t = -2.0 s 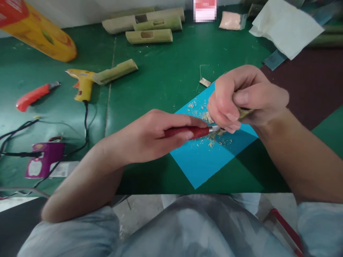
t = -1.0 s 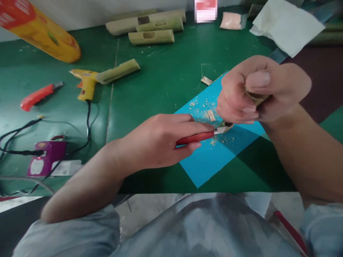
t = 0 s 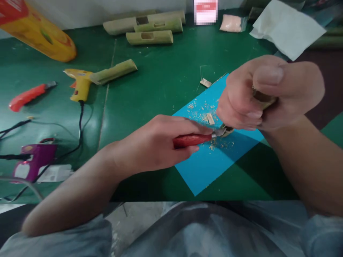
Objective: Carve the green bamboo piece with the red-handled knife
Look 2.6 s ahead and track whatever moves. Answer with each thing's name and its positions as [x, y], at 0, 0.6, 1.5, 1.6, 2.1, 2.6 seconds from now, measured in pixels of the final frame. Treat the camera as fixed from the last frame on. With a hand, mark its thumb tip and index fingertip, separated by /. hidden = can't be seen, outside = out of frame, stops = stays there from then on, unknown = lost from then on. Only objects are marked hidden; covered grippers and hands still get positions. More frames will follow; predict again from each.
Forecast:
red-handled carving knife: [196, 139] [195, 140] [198, 145] [199, 145] [194, 144] [203, 145]
notched green bamboo piece: [254, 105] [248, 107] [246, 108] [248, 106] [243, 106] [248, 107]
left hand: [198, 146]/[215, 138] [202, 148]/[214, 136] [201, 151]/[216, 140] [202, 152]/[218, 140] [197, 150]/[212, 141] [203, 151]/[220, 140]
right hand: [227, 93]/[263, 119] [215, 66]/[251, 112] [213, 62]/[258, 118] [216, 54]/[261, 116] [216, 56]/[256, 117] unknown

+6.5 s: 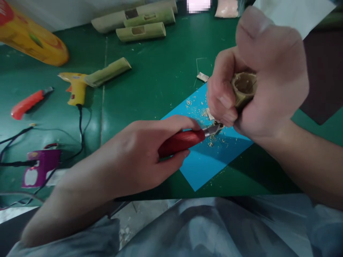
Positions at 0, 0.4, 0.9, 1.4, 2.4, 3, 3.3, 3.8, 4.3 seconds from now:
red-handled carving knife: [188, 140] [192, 143] [202, 143] [187, 109] [172, 90] [167, 91] [162, 83] [132, 77] [152, 89]
notched green bamboo piece: [241, 95] [240, 96] hidden hidden [220, 89] [215, 94] [209, 89] [192, 70] [198, 100]
left hand: [188, 151]/[204, 137] [191, 150]/[206, 143] [199, 150]/[217, 134] [187, 124]/[192, 99] [198, 111]/[184, 103] [188, 108]/[176, 103] [182, 101]/[172, 94] [166, 97]/[153, 93] [171, 108]/[164, 102]
right hand: [216, 24]/[233, 105] [210, 9]/[240, 106] unknown

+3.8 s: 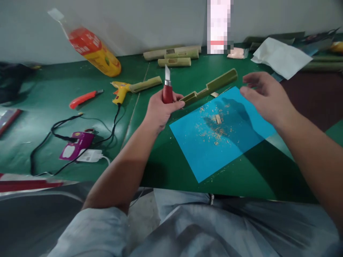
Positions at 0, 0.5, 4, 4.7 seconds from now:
red-handled carving knife: [168, 89] [177, 98] hidden [170, 102]
notched green bamboo piece: [209, 89] [210, 109] [209, 121] [209, 121]
blue paper sheet: [219, 131] [215, 134] [214, 137] [214, 137]
long sandpaper strip: [279, 76] [279, 76] [203, 78] [198, 96]
left hand: [186, 105]/[177, 101] [188, 113]/[184, 108] [192, 112]/[189, 91] [204, 124]/[202, 114]
right hand: [237, 95]/[239, 82] [230, 143]/[234, 121] [226, 117]/[223, 114] [211, 129]/[209, 110]

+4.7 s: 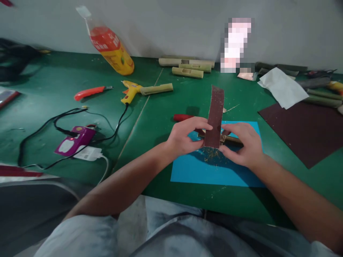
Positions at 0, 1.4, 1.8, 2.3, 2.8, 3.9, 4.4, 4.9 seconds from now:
long sandpaper strip: [215, 117] [229, 100] [238, 99] [234, 101] [232, 101] [230, 102] [231, 98] [226, 98]
left hand: [212, 140]/[211, 130] [218, 135]/[208, 119] [224, 136]/[212, 128] [225, 138]/[208, 140] [219, 135]/[205, 140] [220, 136]/[209, 139] [218, 134]/[208, 137] [220, 136]/[209, 138]
right hand: [218, 145]/[220, 129] [215, 138]/[218, 137] [218, 134]/[224, 139] [218, 135]/[224, 139] [214, 137]/[224, 141] [218, 138]/[225, 142] [221, 135]/[223, 140] [220, 135]/[222, 140]

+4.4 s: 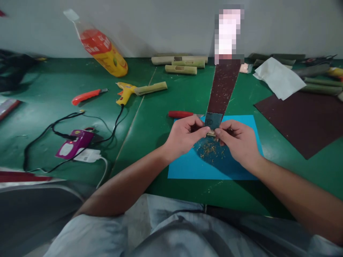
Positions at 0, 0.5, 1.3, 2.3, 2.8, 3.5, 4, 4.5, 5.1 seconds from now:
long sandpaper strip: [222, 91] [217, 92] [220, 105] [240, 93] [217, 122] [212, 138] [226, 135] [227, 138] [259, 97]
left hand: [212, 129]/[202, 133] [214, 131]/[204, 133] [215, 123]/[205, 137] [216, 135]/[212, 133] [213, 133]/[212, 132] [208, 140]/[211, 141] [215, 139]/[213, 136] [216, 134]/[207, 137] [190, 103]/[189, 112]
right hand: [215, 130]/[218, 135] [214, 130]/[217, 135] [221, 123]/[222, 131] [234, 112]/[233, 113] [224, 118]/[225, 108] [217, 136]/[210, 129] [220, 132]/[218, 136] [218, 132]/[221, 138] [258, 90]/[260, 89]

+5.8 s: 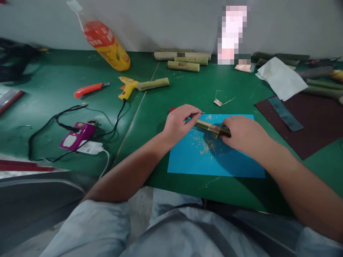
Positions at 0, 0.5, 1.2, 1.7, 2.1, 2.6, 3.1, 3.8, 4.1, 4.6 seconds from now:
notched green bamboo piece: [213, 128] [213, 125] [214, 125] [214, 123] [213, 120] stops
small sandpaper piece: [190, 118] [202, 118] [202, 116] [201, 113] [199, 112] [200, 118] [201, 118] [193, 115] [196, 120] [194, 112]
left hand: [200, 114]/[202, 115] [208, 117]/[209, 115] [207, 116]/[208, 118] [209, 119]/[211, 120] [208, 117]/[209, 113] [205, 118]/[207, 113] [205, 121]/[207, 113] [201, 112]/[202, 110] [205, 117]/[207, 119] [200, 113]/[202, 101]
right hand: [224, 134]/[225, 130] [218, 131]/[223, 131] [218, 132]/[222, 132] [218, 132]/[221, 132] [218, 132]/[221, 133] stops

